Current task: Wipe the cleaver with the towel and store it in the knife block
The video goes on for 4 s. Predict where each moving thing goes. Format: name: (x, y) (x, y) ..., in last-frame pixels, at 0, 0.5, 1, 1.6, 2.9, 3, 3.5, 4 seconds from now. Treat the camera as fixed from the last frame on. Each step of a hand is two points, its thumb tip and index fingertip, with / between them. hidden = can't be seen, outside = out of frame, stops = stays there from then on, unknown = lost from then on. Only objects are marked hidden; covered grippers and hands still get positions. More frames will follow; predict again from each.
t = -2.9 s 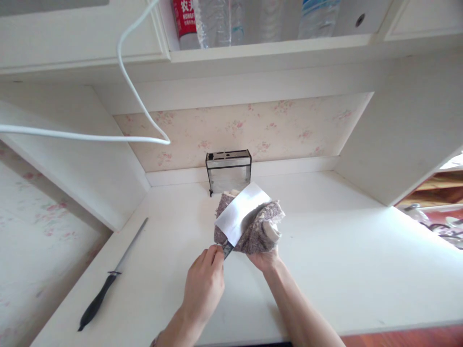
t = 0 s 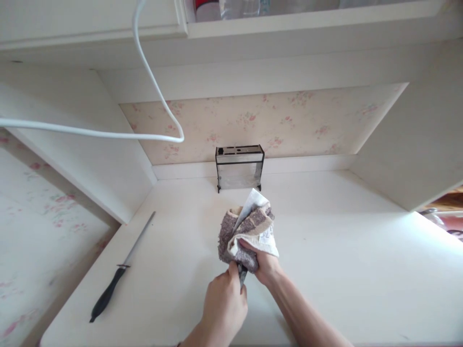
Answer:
steel cleaver: (248, 210) (250, 260) (244, 241) (256, 239) (249, 251) stops
brown patterned towel: (284, 213) (291, 209) (310, 225) (326, 234) (223, 220) (188, 224) (107, 244) (118, 253)
left hand: (236, 286)/(238, 274) (236, 316)/(238, 298) (250, 279)/(247, 276) (263, 270)/(256, 268) (210, 235)/(220, 227) (179, 232)/(188, 219) (89, 245)/(104, 233) (89, 249)/(110, 234)

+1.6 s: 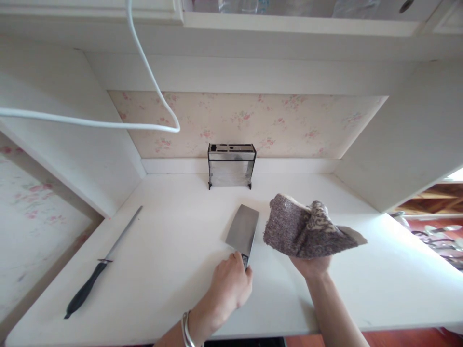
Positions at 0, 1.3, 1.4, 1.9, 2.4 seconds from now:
steel cleaver: (243, 235) (235, 245) stops
brown patterned towel: (307, 230) (212, 214) (175, 218) (87, 235) (99, 246)
left hand: (248, 264)/(242, 263) (197, 229)/(208, 221) (166, 225)/(177, 213) (67, 236)/(84, 225) (67, 240)/(91, 226)
right hand: (323, 223)/(308, 216) (229, 219)/(214, 221) (196, 227)/(186, 224) unknown

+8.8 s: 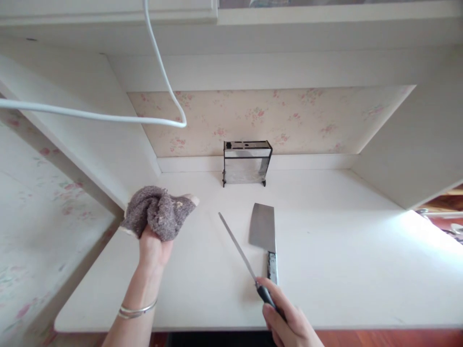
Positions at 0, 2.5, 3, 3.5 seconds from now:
brown patterned towel: (158, 212) (392, 266) (383, 269) hidden
black-handled honing steel: (256, 280) (235, 250) stops
left hand: (157, 207)/(156, 198) (231, 260)/(233, 248) (225, 250)/(229, 250) (217, 234)/(219, 235)
right hand: (264, 302)/(255, 290) (404, 236)/(373, 231) (389, 248)/(387, 237) unknown

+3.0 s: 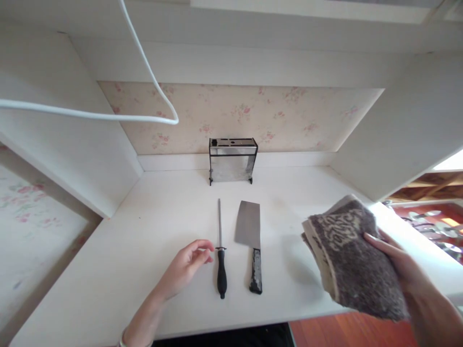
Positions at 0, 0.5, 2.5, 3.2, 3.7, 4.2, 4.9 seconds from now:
steel cleaver: (250, 234) (250, 234) (279, 125) (253, 120) (251, 124) (251, 131) (250, 133)
brown patterned towel: (354, 256) hidden (342, 251) stops
left hand: (209, 250)/(213, 249) (200, 234)/(203, 235) (209, 238)/(212, 239) (209, 240)/(212, 242) (209, 238)/(212, 242) (209, 237)/(211, 242) (207, 234)/(209, 239)

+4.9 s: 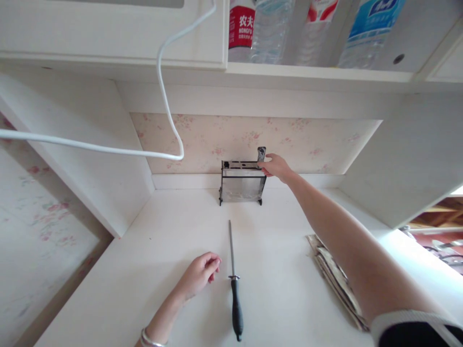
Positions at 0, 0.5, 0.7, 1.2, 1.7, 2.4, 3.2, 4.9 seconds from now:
steel cleaver: (261, 157) (261, 159) (261, 159) (261, 159) (261, 159) (261, 159) (261, 159) (277, 162)
black-handled honing steel: (234, 278) (235, 278) (236, 276) (228, 157) (231, 137) (247, 136) (244, 158) (259, 162)
black and steel knife block: (242, 183) (242, 183) (242, 183) (242, 183) (242, 183) (242, 183) (242, 183) (257, 185)
left hand: (221, 260)/(222, 266) (228, 301)/(250, 306) (238, 294)/(248, 303) (226, 150)/(218, 146) (231, 129)/(227, 126) (252, 128)/(253, 121) (248, 158)/(246, 151) (244, 198)/(239, 176)
right hand: (258, 165)/(264, 157) (263, 240)/(260, 239) (263, 242)/(259, 243) (263, 242)/(258, 245) (263, 243)/(258, 247) (262, 243)/(258, 247) (263, 242)/(258, 245) (277, 167)/(275, 172)

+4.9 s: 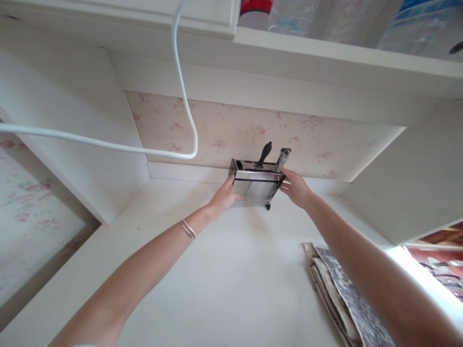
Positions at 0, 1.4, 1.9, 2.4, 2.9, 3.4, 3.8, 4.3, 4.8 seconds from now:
steel cleaver: (282, 162) (361, 177) stops
black-handled honing steel: (262, 160) (337, 173) stops
black and steel knife block: (256, 184) (318, 200) stops
left hand: (241, 198)/(238, 173) (276, 233)/(281, 221) (244, 283)/(250, 280) (229, 262)/(233, 269) (222, 246)/(218, 262) (223, 248)/(220, 268) (224, 250)/(220, 267) stops
right hand: (280, 168)/(278, 173) (338, 230)/(339, 225) (343, 288)/(346, 273) (270, 266)/(267, 265) (213, 255)/(215, 276) (210, 262)/(208, 288) (210, 262)/(207, 294) (210, 262)/(203, 288) (211, 262)/(207, 287)

